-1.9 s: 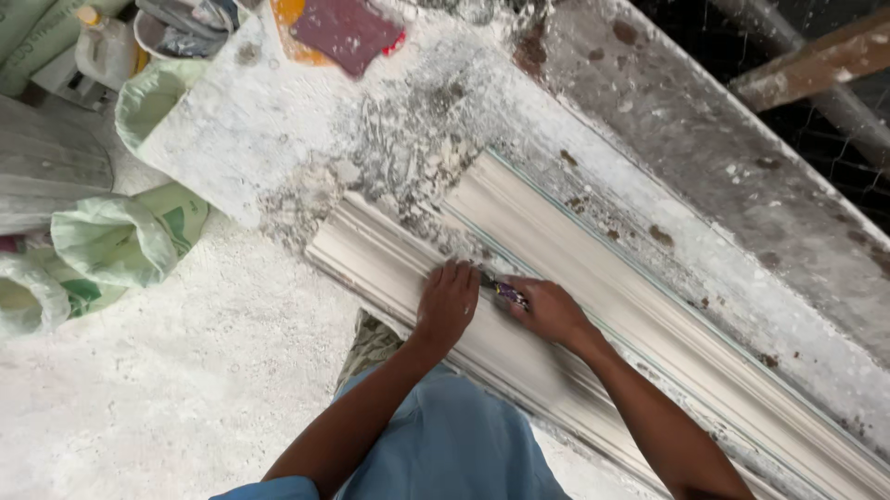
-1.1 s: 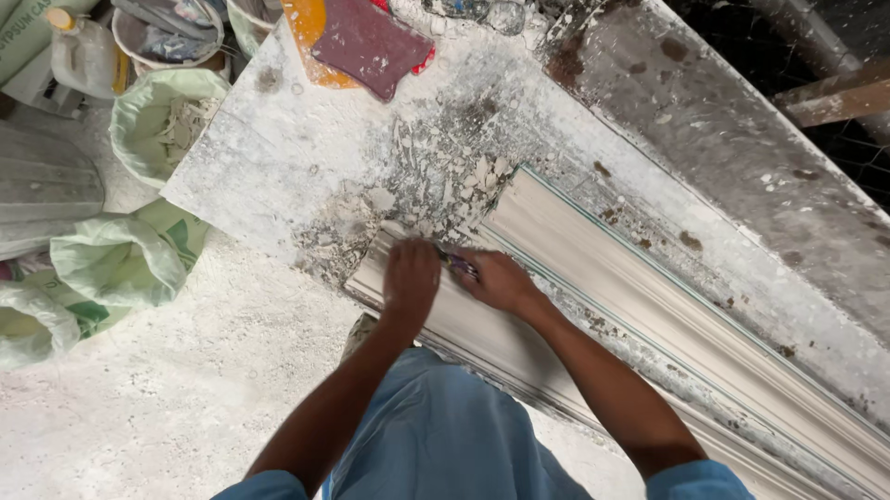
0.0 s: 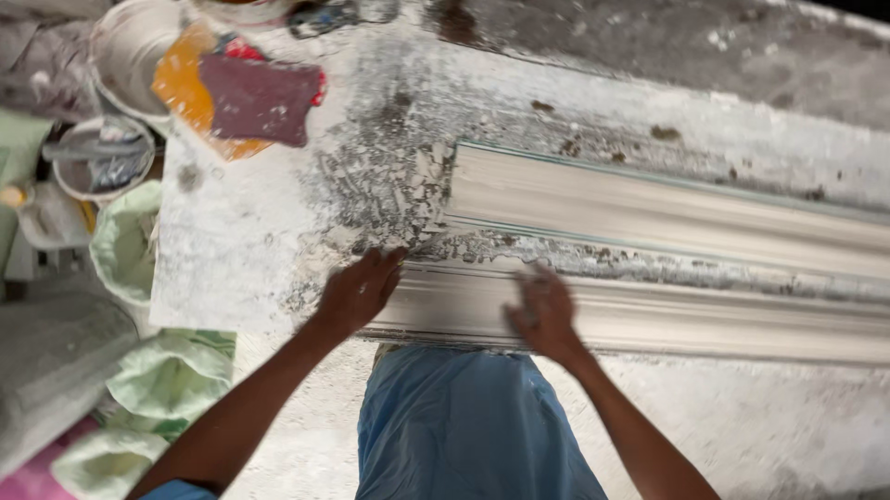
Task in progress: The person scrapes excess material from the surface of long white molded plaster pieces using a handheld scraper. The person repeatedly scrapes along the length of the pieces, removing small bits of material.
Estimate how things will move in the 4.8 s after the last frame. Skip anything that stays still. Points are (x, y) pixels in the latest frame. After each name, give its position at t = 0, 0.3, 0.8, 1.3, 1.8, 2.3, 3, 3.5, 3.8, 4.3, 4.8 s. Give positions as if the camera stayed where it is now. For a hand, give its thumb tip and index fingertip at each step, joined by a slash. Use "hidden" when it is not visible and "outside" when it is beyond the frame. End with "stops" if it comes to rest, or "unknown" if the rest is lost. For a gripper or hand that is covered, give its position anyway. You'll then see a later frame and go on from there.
small metal hand scraper: (409, 256) (379, 258) (395, 256) (407, 259) (431, 262) (433, 263) (519, 271) (504, 267) (477, 264) (577, 278) (588, 271)
left hand: (396, 275)/(401, 246) (325, 250)/(363, 239) (353, 240)/(393, 244) (373, 246)/(404, 244) (402, 250)/(431, 250) (402, 254)/(432, 250) (478, 261)/(505, 256) (467, 254)/(494, 253) (428, 245)/(473, 251) (543, 272)/(566, 266) (553, 262)/(576, 254)
right hand: (505, 308)/(516, 273) (603, 312)/(650, 300) (596, 312)/(645, 300) (594, 311)/(643, 297) (592, 311)/(640, 297) (589, 312)/(637, 298) (588, 314)/(634, 300) (584, 316)/(627, 301) (579, 321)/(628, 302) (561, 331)/(635, 305) (554, 324)/(621, 304)

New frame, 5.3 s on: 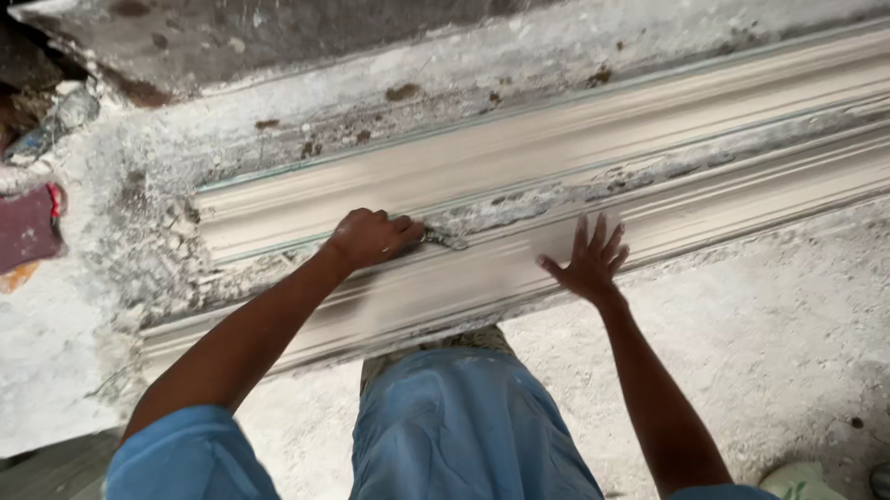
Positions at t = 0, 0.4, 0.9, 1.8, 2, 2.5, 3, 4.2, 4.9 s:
small metal hand scraper: (435, 237) (373, 255) (373, 255) (408, 242) (462, 226) (482, 224) (508, 218) (523, 219) (544, 204)
left hand: (392, 239)/(418, 225) (336, 261)/(365, 246) (335, 259)/(367, 243) (366, 240)/(402, 228) (419, 224)/(448, 212) (435, 224)/(467, 209) (475, 220)/(488, 208) (493, 220)/(510, 207) (507, 212)/(540, 196)
right hand: (537, 258)/(585, 210) (531, 259)/(579, 210) (530, 259)/(579, 209) (531, 258)/(578, 209) (529, 258)/(577, 208) (527, 258)/(576, 209) (531, 261)/(581, 213) (587, 254)/(626, 218) (633, 229)/(664, 178)

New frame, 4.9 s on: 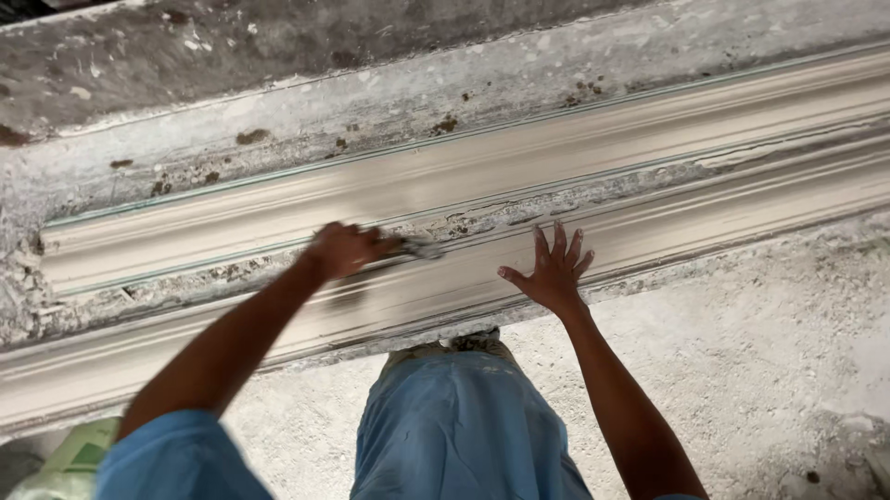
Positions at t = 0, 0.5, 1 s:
small metal hand scraper: (409, 246) (474, 231) (511, 230)
left hand: (370, 252)/(405, 238) (428, 233)/(461, 220) (475, 232)/(490, 221)
right hand: (497, 273)/(535, 223) (501, 272)/(541, 222) (533, 270)/(593, 223)

